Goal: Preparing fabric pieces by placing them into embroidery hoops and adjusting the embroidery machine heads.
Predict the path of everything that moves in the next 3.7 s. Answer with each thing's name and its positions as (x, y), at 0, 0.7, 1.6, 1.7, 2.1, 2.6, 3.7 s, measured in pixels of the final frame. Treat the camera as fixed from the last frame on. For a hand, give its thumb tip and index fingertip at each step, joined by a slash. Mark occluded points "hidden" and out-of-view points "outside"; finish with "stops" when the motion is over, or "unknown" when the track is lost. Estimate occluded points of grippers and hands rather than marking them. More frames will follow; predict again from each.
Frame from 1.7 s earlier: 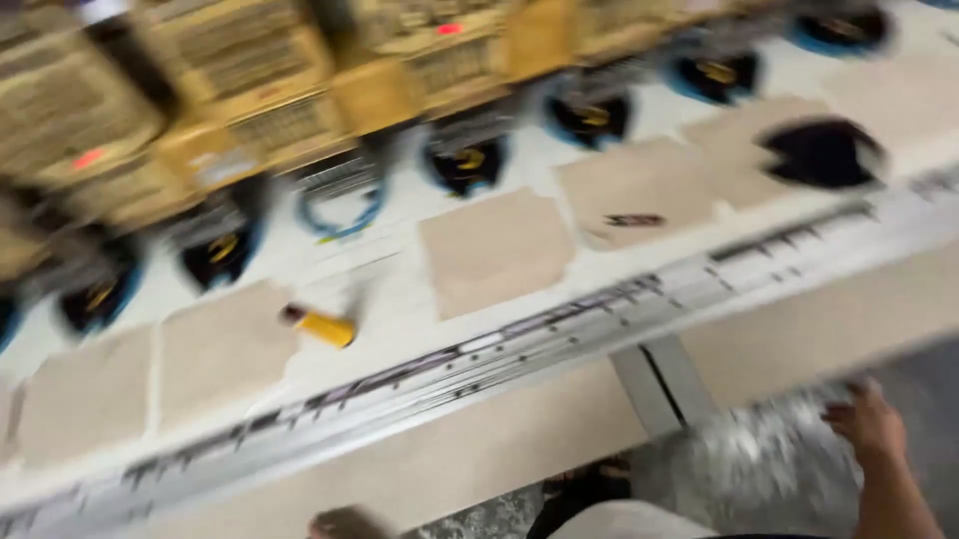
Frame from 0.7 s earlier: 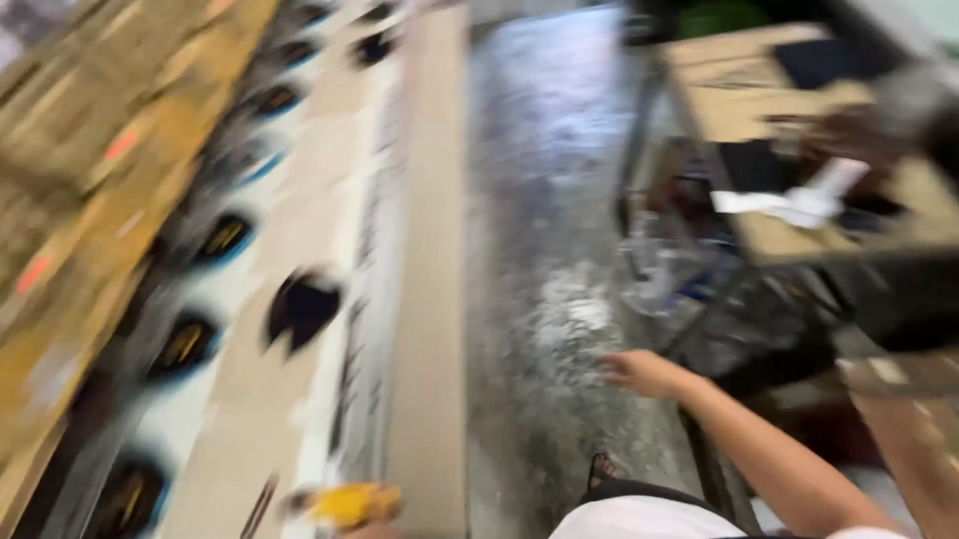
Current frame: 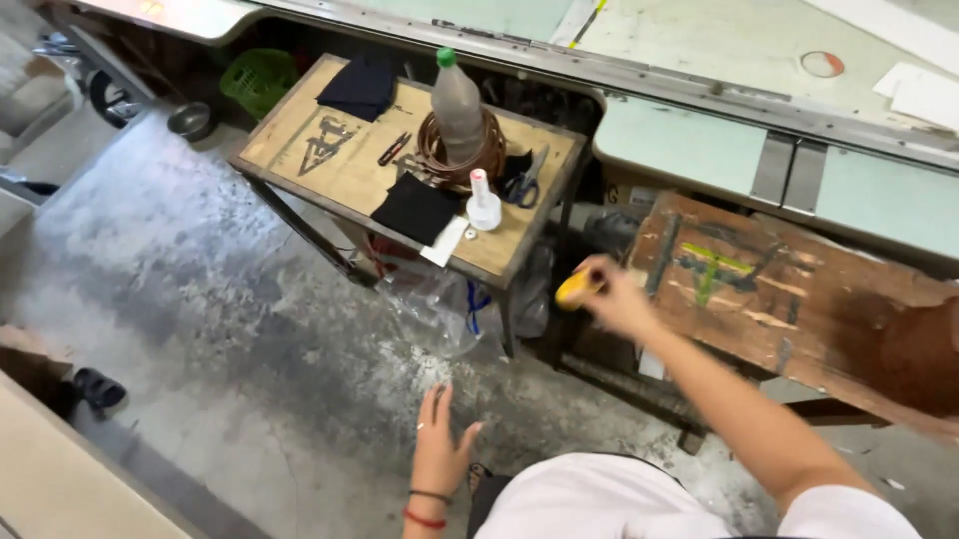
gold thread spool: (578, 287) (568, 120) (563, 108) stops
brown outer hoop ring: hidden hidden (445, 130) (446, 135) hidden hidden (229, 138)
brown inner hoop ring: hidden hidden (445, 130) (446, 135) hidden hidden (229, 138)
left hand: (477, 424)/(449, 384) (343, 355)/(335, 348) (240, 246)/(248, 239) (244, 233)/(254, 225) (247, 203)/(254, 195) (154, 91)/(190, 112) (193, 143)/(203, 142)
right hand: (566, 303)/(574, 275) (555, 104)/(582, 94) (400, 162)/(429, 147) (417, 158)/(431, 153) (482, 140)/(492, 138) (219, 75)/(225, 77) (242, 153)/(245, 161)

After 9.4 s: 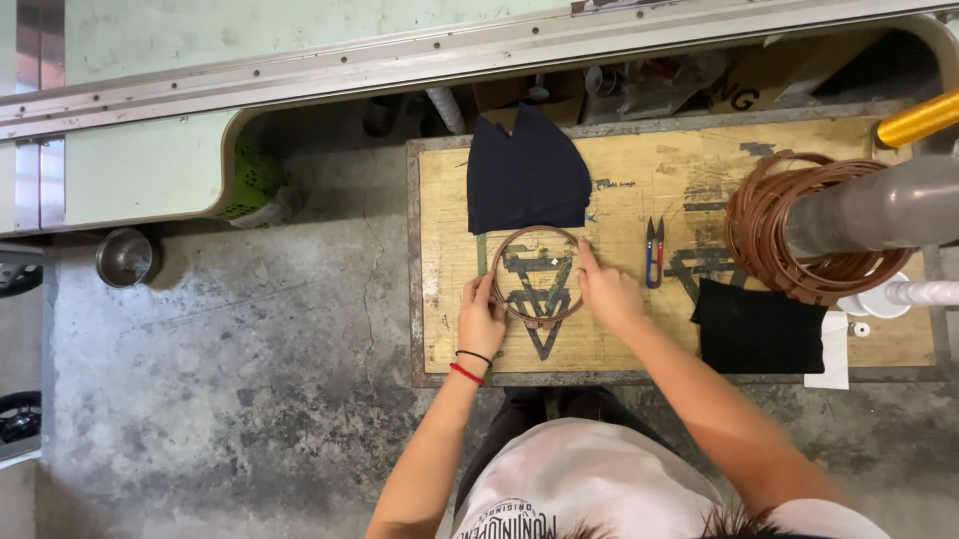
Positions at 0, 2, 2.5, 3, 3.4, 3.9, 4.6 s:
brown inner hoop ring: (538, 274) hidden hidden (653, 279) stops
navy fabric piece: (527, 177) (530, 189) (528, 187) (571, 270) (554, 290) (548, 303) (558, 297)
left hand: (504, 306)/(492, 272) (531, 233)/(533, 203) (525, 211)/(535, 201) (531, 242)/(530, 235) (518, 289)/(515, 267) (499, 303)/(494, 299) (543, 297)/(544, 276)

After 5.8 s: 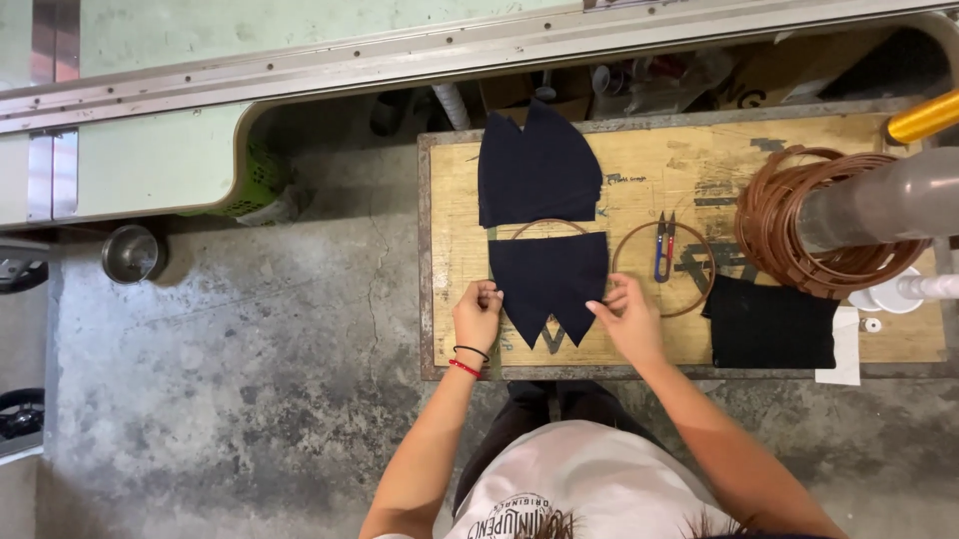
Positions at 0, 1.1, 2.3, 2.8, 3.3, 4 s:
brown inner hoop ring: (664, 269) (548, 267) (551, 265) (553, 268) (552, 271) (549, 276)
left hand: (498, 292)/(493, 288) (507, 287)/(501, 261) (537, 314)/(508, 254) (538, 322)/(507, 260) (540, 318)/(508, 261) (522, 313)/(479, 276)
right hand: (592, 305)/(613, 280) (576, 312)/(573, 282) (571, 312)/(583, 286) (577, 316)/(586, 300) (575, 318)/(584, 300) (616, 329)/(628, 296)

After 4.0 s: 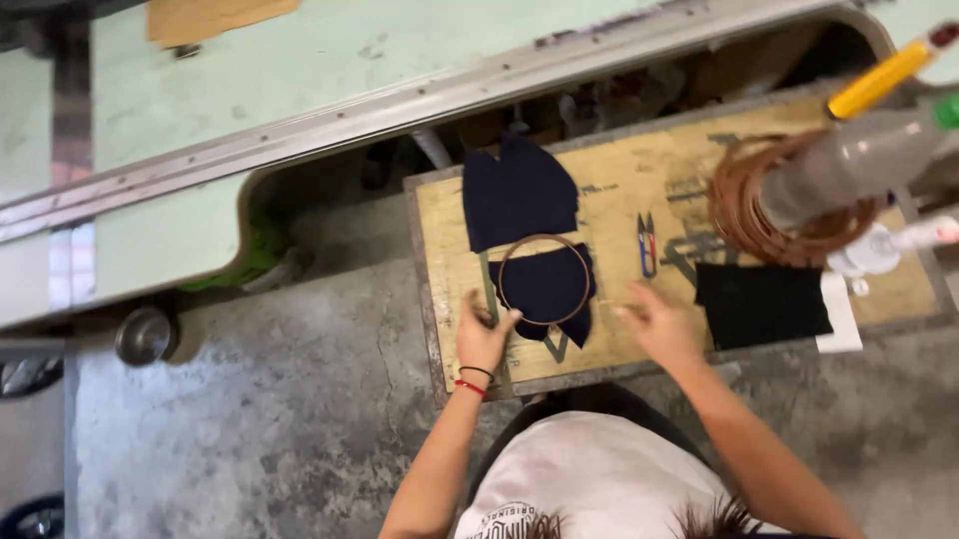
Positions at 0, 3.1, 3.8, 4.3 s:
brown outer hoop ring: hidden hidden (803, 194) (863, 165)
brown inner hoop ring: hidden hidden (803, 194) (863, 165)
left hand: (524, 318)/(479, 291) (633, 435)/(642, 413) (496, 374)/(501, 354) (499, 354)/(504, 333)
right hand: (616, 320)/(622, 287) (850, 458)/(842, 439) (758, 247)/(777, 233) (826, 222)/(835, 225)

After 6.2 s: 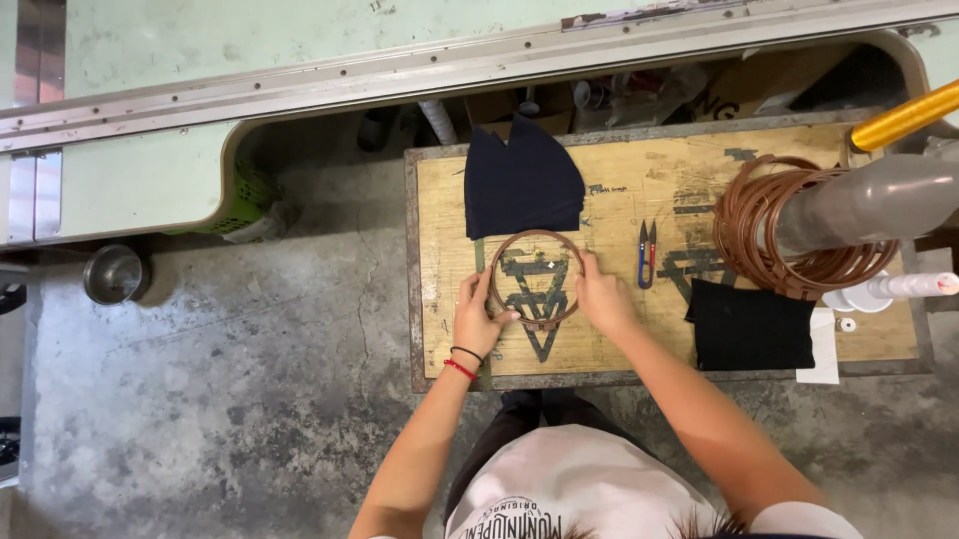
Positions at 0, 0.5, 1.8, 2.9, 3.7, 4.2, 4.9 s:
brown inner hoop ring: (536, 277) (565, 273) (661, 269) (661, 272) (660, 269) (550, 274) (543, 273)
navy fabric piece: (523, 183) (523, 183) (551, 197) (543, 291) stops
left hand: (517, 314)/(489, 267) (517, 305)/(483, 261) (538, 202)/(539, 199) (502, 298)/(489, 287) (494, 294)/(478, 285) (497, 296)/(490, 273) (500, 292)/(497, 261)
right hand: (570, 281)/(575, 256) (601, 286)/(604, 254) (605, 310)/(640, 247) (577, 304)/(595, 279) (624, 316)/(638, 301) (582, 320)/(567, 314) (578, 291)/(588, 257)

